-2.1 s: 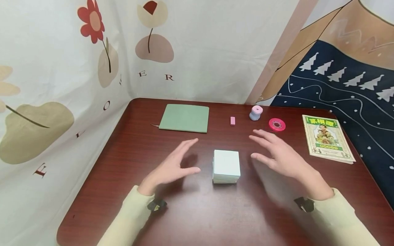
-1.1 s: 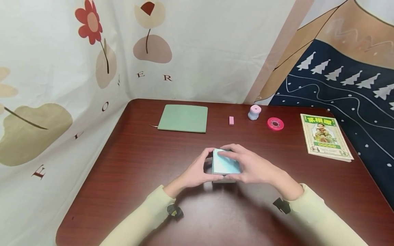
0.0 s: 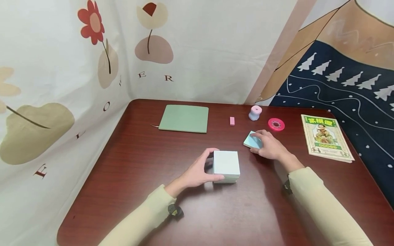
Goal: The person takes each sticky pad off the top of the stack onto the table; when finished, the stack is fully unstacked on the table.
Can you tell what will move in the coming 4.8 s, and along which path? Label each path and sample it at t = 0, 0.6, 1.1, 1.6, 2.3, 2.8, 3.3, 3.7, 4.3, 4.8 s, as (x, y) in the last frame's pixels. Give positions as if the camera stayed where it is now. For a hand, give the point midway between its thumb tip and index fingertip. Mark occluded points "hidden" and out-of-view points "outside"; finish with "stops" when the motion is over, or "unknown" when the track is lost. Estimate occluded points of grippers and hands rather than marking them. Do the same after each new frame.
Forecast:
light blue sticky pad: (226, 163) (226, 163) (226, 163) (226, 163) (227, 162) (239, 154) (279, 141) (283, 148) stops
right hand: (246, 143) (246, 144) (239, 138) (216, 164) (213, 169) (227, 159) (268, 142) (273, 149) (273, 149) (238, 152)

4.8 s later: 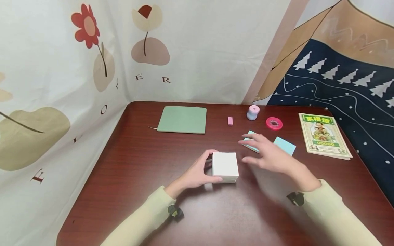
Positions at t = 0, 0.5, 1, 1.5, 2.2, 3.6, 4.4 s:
pink sticky pad: (225, 164) (224, 164) (225, 164) (231, 138) stops
right hand: (236, 152) (215, 170) (215, 170) (222, 143) (218, 140) (215, 167) (218, 169)

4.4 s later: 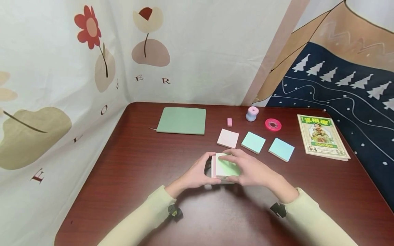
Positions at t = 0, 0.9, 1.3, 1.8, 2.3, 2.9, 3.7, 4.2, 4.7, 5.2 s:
green sticky pad: (228, 165) (304, 167) stops
pink sticky pad: (214, 167) (214, 167) (214, 167) (214, 167) (214, 167) (223, 167) (248, 164) (270, 169) stops
right hand: (218, 170) (294, 168) (295, 169) (294, 167) (260, 160) (212, 172) (237, 168) (260, 173) (259, 172) (246, 166)

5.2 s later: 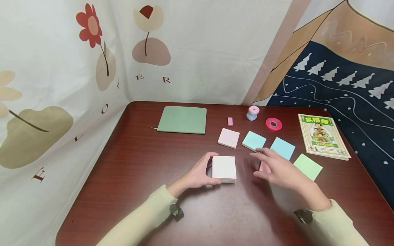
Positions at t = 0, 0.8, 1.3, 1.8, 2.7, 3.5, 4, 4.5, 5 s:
pink sticky pad: (223, 167) (224, 167) (228, 167) (271, 169) (295, 185) (300, 184) stops
light blue sticky pad: hidden hidden (221, 168) (221, 168) (221, 168) (221, 168) (224, 168) (228, 167) (285, 168)
right hand: (247, 165) (213, 171) (215, 171) (259, 172) (285, 187) (242, 178) (215, 174) (217, 174) (272, 172)

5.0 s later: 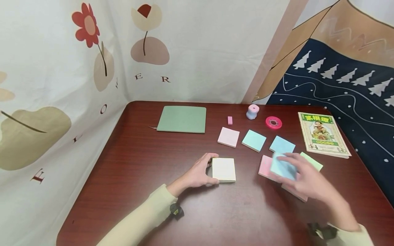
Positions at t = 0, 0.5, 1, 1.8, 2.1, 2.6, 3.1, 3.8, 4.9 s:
light blue sticky pad: (284, 167) (336, 178) (335, 179) (338, 181) stops
yellow sticky pad: (223, 169) (223, 169) (223, 169) (223, 169) (223, 169) (224, 169) (237, 162) (244, 159) (246, 157)
right hand: (272, 171) (327, 179) (327, 181) (247, 168) (220, 178) (214, 175) (228, 168) (235, 163) (214, 174)

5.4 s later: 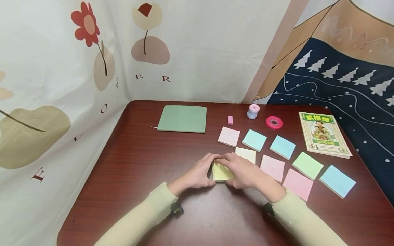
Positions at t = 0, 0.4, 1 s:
yellow sticky pad: (224, 169) (243, 176) (253, 188)
right hand: (216, 172) (234, 180) (243, 193)

